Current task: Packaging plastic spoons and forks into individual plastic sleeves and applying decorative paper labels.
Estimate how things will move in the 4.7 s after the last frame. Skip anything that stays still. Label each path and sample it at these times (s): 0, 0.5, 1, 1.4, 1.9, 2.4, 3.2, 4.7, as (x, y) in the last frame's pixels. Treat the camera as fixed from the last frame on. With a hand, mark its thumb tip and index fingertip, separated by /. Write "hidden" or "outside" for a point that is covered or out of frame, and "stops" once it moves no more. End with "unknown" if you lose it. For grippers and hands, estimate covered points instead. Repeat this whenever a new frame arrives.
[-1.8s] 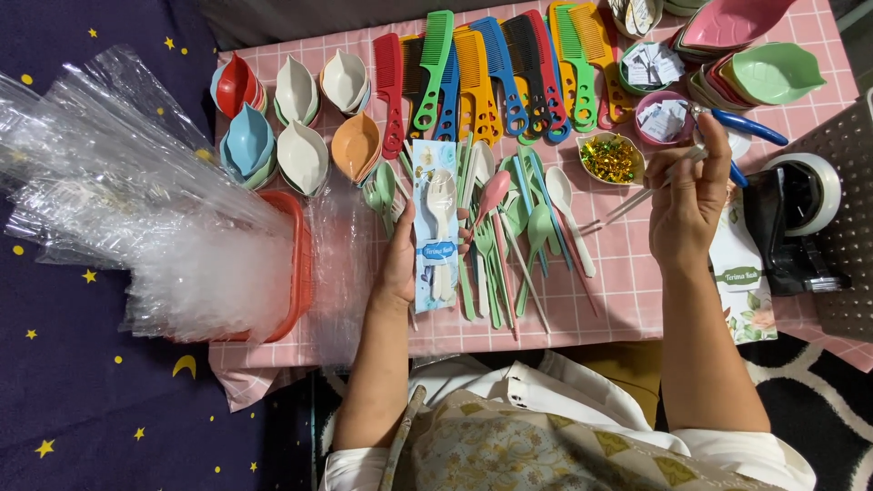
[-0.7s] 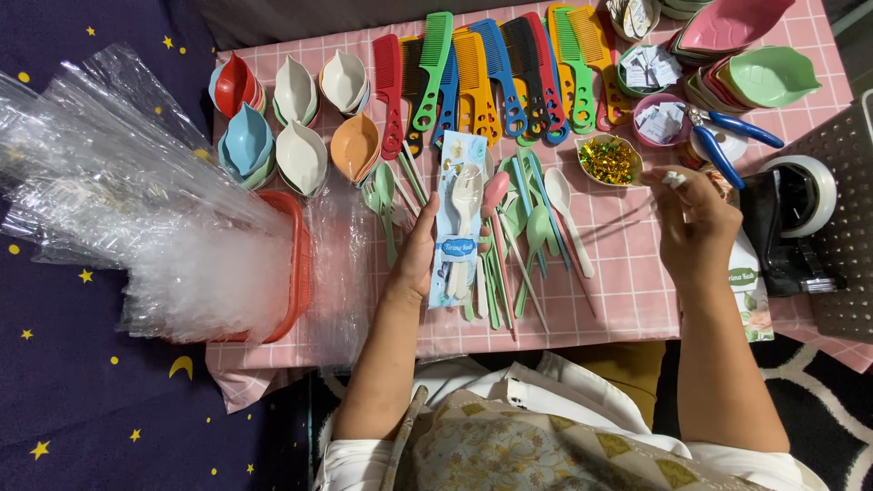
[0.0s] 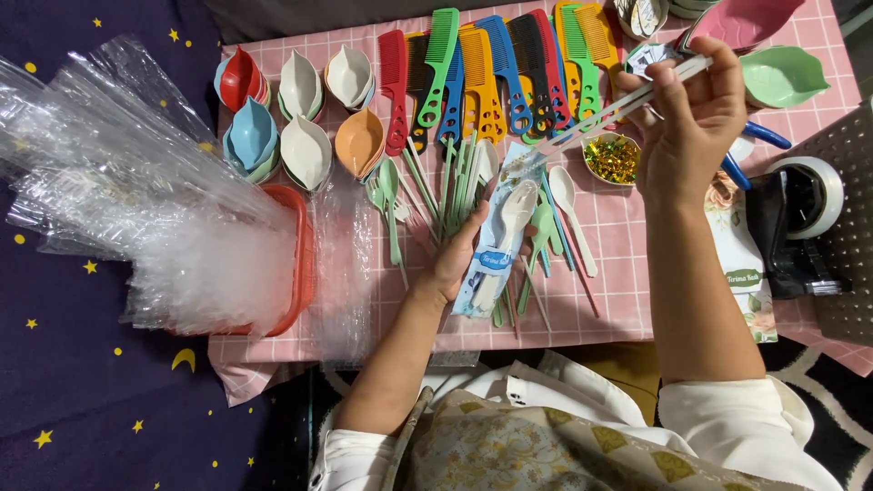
pair of white chopsticks: (628, 104) (554, 109) (551, 111) (532, 145) (516, 176) (508, 196) (487, 222) (484, 226)
left hand: (486, 207)/(519, 190) (494, 211)/(500, 174) (499, 210)/(542, 227) (487, 200)/(536, 215) (488, 195)/(531, 202) (487, 190)/(534, 198) (475, 185)/(527, 207) (502, 234)/(506, 216)
right hand: (659, 66)/(693, 45) (561, 69)/(564, 35) (561, 56)/(562, 24) (544, 91)/(546, 66) (533, 104)/(524, 104) (524, 117)/(516, 113) (511, 145)/(500, 146) (506, 167)/(493, 162)

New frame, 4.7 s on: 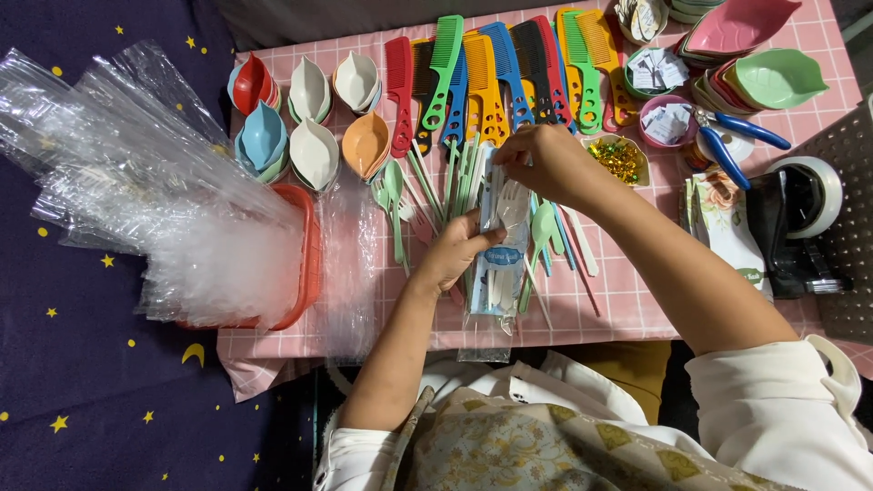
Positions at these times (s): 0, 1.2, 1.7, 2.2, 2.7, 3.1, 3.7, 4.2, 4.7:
blue card with white spoon and fork in clear sleeve: (503, 235) (505, 212) (504, 232) (532, 160) (532, 174) (533, 178) (527, 173) (521, 186) (489, 153)
pair of white chopsticks: (487, 225) (489, 219) (491, 232) (517, 161) (517, 174) (518, 178) (512, 173) (509, 186) (479, 157)
left hand: (505, 233)/(508, 216) (514, 212)/(512, 181) (514, 196)/(516, 169) (489, 268)/(494, 224) (487, 280)/(489, 243) (488, 288)/(494, 249) (482, 265)/(489, 242) (496, 275)/(495, 249) (494, 249)/(494, 223)
right hand: (508, 167)/(495, 162) (516, 121)/(507, 125) (502, 147)/(497, 149) (582, 43)/(576, 51) (583, 53)/(577, 70) (581, 66)/(576, 73) (572, 70)/(565, 73) (553, 84)/(547, 79) (509, 249)/(506, 219)

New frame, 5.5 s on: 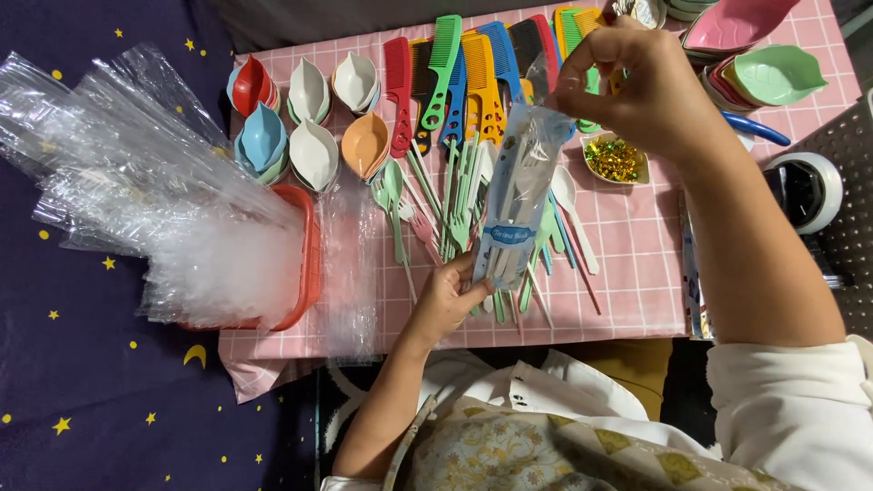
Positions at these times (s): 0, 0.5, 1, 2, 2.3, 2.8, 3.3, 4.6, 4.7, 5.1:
blue card with white spoon and fork in clear sleeve: (520, 195) (521, 199) (526, 197) (524, 197) (517, 195) (506, 207) (508, 212) (506, 213) (505, 207) (504, 168)
pair of white chopsticks: (507, 195) (509, 200) (512, 201) (511, 200) (504, 196) (494, 207) (497, 214) (492, 213) (492, 209) hidden
left hand: (495, 286)/(501, 255) (494, 290)/(499, 257) (497, 284)/(502, 267) (515, 281)/(511, 245) (499, 275)/(497, 250) (497, 239)/(483, 198) (493, 210)/(502, 206) (474, 158)/(475, 153) (468, 155)/(455, 155) (472, 155)/(494, 137)
right hand: (547, 102)/(568, 91) (542, 109)/(543, 112) (532, 147)/(551, 55) (510, 154)/(515, 120) (503, 146)/(510, 121) (495, 174)/(505, 153) (551, 137)/(542, 136) (524, 155)/(555, 147) (530, 149)/(549, 137) (550, 122)/(548, 110)

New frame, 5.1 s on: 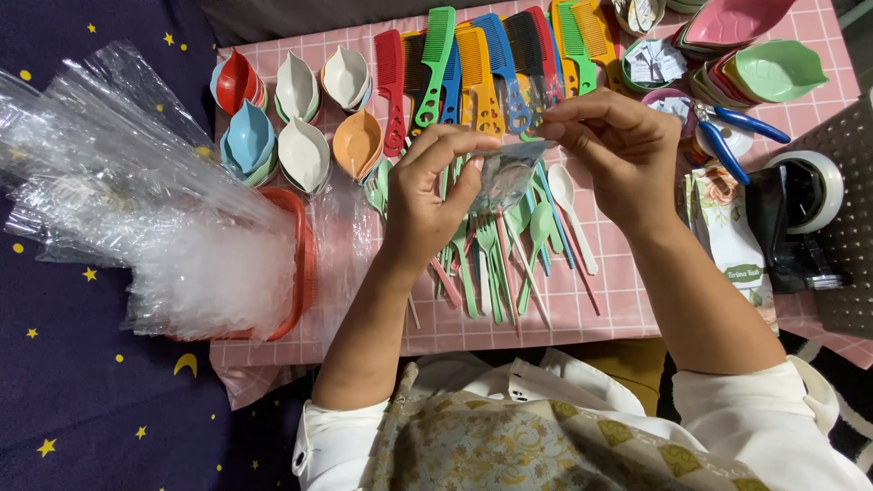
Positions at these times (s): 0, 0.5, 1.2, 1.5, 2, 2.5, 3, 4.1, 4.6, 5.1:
blue card with white spoon and fork in clear sleeve: (505, 175) (507, 188) (525, 208) (525, 205) (510, 189) (511, 222) stops
black tape dispenser with tape roll: (795, 222) (795, 222) (795, 222) (795, 222) (795, 222) (795, 222) (795, 222) (792, 225) (777, 232) (771, 231)
stack of floral paper labels: (731, 248) (731, 248) (731, 248) (731, 248) (731, 248) (731, 248) (731, 248) (731, 248) (717, 257) (704, 254)
left hand: (471, 162)/(495, 144) (477, 174)/(492, 156) (495, 205)/(503, 200) (501, 208)/(511, 199) (438, 210)/(477, 206) (492, 264)/(488, 246) (491, 263)/(486, 253) (493, 268)/(488, 262) stops
right hand: (552, 127)/(550, 114) (542, 170)/(540, 157) (555, 198)/(550, 200) (556, 194)/(551, 193) (548, 227)/(547, 225) (538, 292)/(535, 290) (575, 276)/(574, 274) (784, 270)/(830, 264) (768, 280)/(820, 275) (814, 279)/(796, 281)

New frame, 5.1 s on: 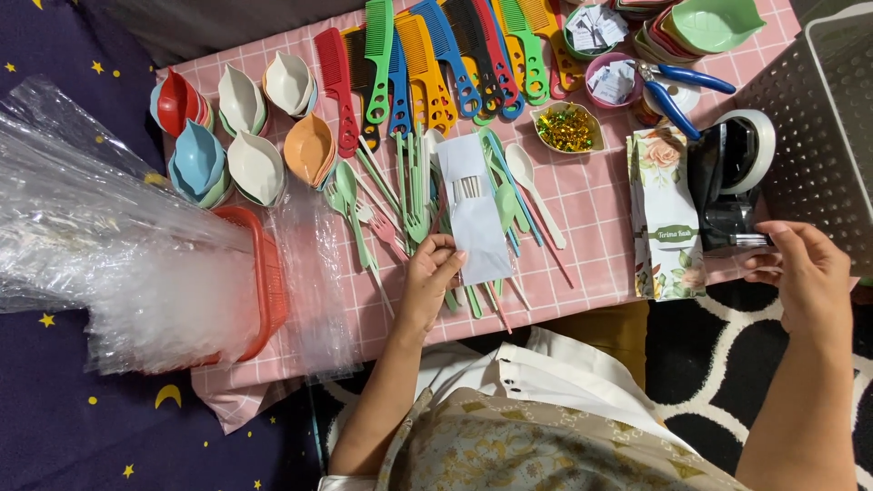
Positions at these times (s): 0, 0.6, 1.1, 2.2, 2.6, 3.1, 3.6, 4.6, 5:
blue card with white spoon and fork in clear sleeve: (473, 207) (465, 204) (466, 204) (466, 203) (462, 198) (452, 182) (456, 162) (453, 170) (458, 172)
right hand: (773, 222)/(758, 227) (768, 224)/(759, 229) (760, 229)/(756, 233) (759, 251)/(756, 262) (753, 251)/(748, 257) (697, 272)/(674, 261) (560, 231)/(494, 249) (547, 224)/(492, 234) (534, 233)/(492, 231)

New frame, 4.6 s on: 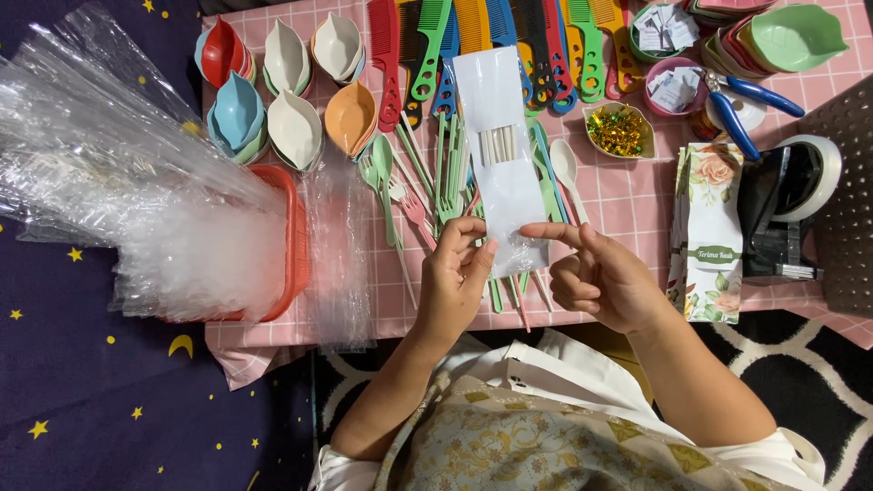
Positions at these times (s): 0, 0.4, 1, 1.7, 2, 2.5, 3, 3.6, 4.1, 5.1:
blue card with white spoon and fork in clear sleeve: (501, 161) (506, 164) (507, 170) (509, 211) (546, 252) (475, 190) (473, 186) (483, 189) (482, 185) (493, 184)
pair of white chopsticks: hidden hidden hidden hidden (527, 255) (464, 193) (462, 191) (473, 194) (471, 190) (482, 188)
left hand: (486, 245)/(483, 233) (488, 248)/(485, 236) (486, 249)/(484, 237) (481, 257)/(481, 245) (510, 286)/(485, 222) (488, 246)/(480, 233) (488, 238)/(480, 225) (498, 240)/(489, 230) (495, 252)/(486, 226) (506, 255)/(493, 232)
right hand: (592, 229)/(530, 232) (577, 237)/(531, 229) (581, 250)/(570, 207) (549, 272)/(542, 264) (579, 188)/(573, 180) (526, 252)/(518, 223) (509, 275)/(508, 255) (514, 273)/(516, 256) (508, 282)/(512, 245) (505, 286)/(507, 250)

